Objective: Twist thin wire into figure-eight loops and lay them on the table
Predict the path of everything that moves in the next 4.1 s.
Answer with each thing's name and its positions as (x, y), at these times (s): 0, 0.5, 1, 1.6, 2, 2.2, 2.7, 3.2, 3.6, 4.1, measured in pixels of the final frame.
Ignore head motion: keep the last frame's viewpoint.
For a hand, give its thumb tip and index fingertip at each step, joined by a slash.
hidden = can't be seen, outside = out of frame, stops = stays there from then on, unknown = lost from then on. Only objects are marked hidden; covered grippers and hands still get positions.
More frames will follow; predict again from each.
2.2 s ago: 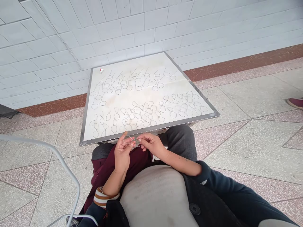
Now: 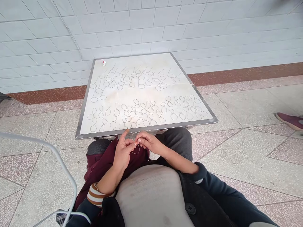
thin wire loop: (136, 146) (137, 146) (137, 146) (137, 148) (136, 149) (137, 149) (136, 147) (133, 142) (133, 140) (135, 137)
left hand: (137, 142)/(129, 130) (137, 143)/(130, 130) (138, 143)/(130, 129) (140, 146)/(132, 130) (140, 147)/(131, 130) (141, 148)/(133, 131) (139, 145)/(131, 130) (135, 141)/(127, 129) (133, 139)/(125, 129) (127, 137)/(123, 129)

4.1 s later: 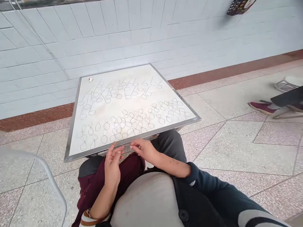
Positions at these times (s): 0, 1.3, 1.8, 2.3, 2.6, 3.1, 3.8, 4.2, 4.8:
thin wire loop: (128, 149) (171, 92) (169, 93) (171, 96) stops
thin wire loop: (144, 95) (144, 95) (144, 95) (144, 95) (144, 95) (144, 95) (144, 95) (140, 98) (131, 135)
right hand: (131, 147)/(131, 148) (172, 92)/(173, 91) (171, 92)/(172, 92) (159, 124)/(155, 125) (159, 145)/(158, 145) (156, 146)/(155, 148) (142, 97)/(142, 99) (141, 98)/(140, 99) (131, 131)/(134, 131)

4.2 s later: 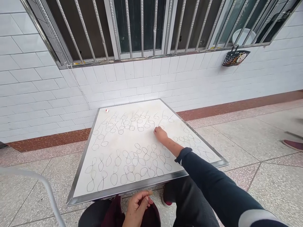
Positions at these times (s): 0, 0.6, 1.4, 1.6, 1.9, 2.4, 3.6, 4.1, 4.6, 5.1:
thin wire loop: (154, 131) (148, 179) (148, 193) (149, 197) (148, 200) (147, 207) (147, 199) (146, 199) (143, 205) (142, 208)
left hand: (148, 196)/(152, 194) (145, 189)/(142, 174) (147, 201)/(147, 189) (148, 202)/(149, 192) (148, 204)/(146, 192) (146, 206)/(141, 189) (153, 218)/(147, 196) (146, 208)/(141, 191) (139, 204)/(132, 188) (140, 204)/(133, 188)
right hand: (156, 131)/(155, 132) (150, 176)/(152, 176) (152, 198)/(150, 196) (151, 200)/(152, 198) (150, 203)/(153, 201) (148, 206)/(151, 204) (150, 189)/(150, 191) (153, 190)/(151, 192) (148, 200)/(149, 198) (145, 202)/(146, 200)

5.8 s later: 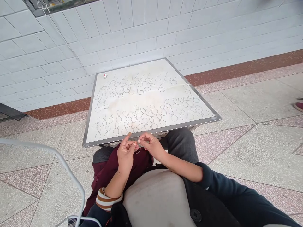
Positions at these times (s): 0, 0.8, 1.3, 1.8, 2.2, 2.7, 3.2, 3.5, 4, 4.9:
left hand: (136, 142)/(130, 133) (138, 143)/(133, 133) (140, 145)/(133, 132) (140, 147)/(134, 133) (139, 147)/(134, 134) (142, 149)/(136, 135) (141, 149)/(136, 135) (142, 148)/(137, 135) (139, 147)/(135, 135) (134, 144)/(127, 133)
right hand: (138, 140)/(140, 141) (139, 139)/(141, 141) (141, 139)/(140, 141) (138, 143)/(136, 145) (140, 140)/(137, 142) (139, 144)/(141, 149) (140, 145)/(141, 149) (140, 144)/(141, 148) (141, 138)/(138, 140) (139, 138)/(139, 138)

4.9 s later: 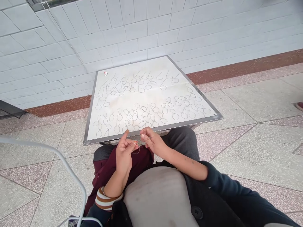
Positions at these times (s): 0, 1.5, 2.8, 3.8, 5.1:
right hand: (141, 136)/(140, 136) (139, 142)/(139, 143) (138, 136)/(137, 136) (137, 143)/(135, 145) (138, 141)/(139, 144)

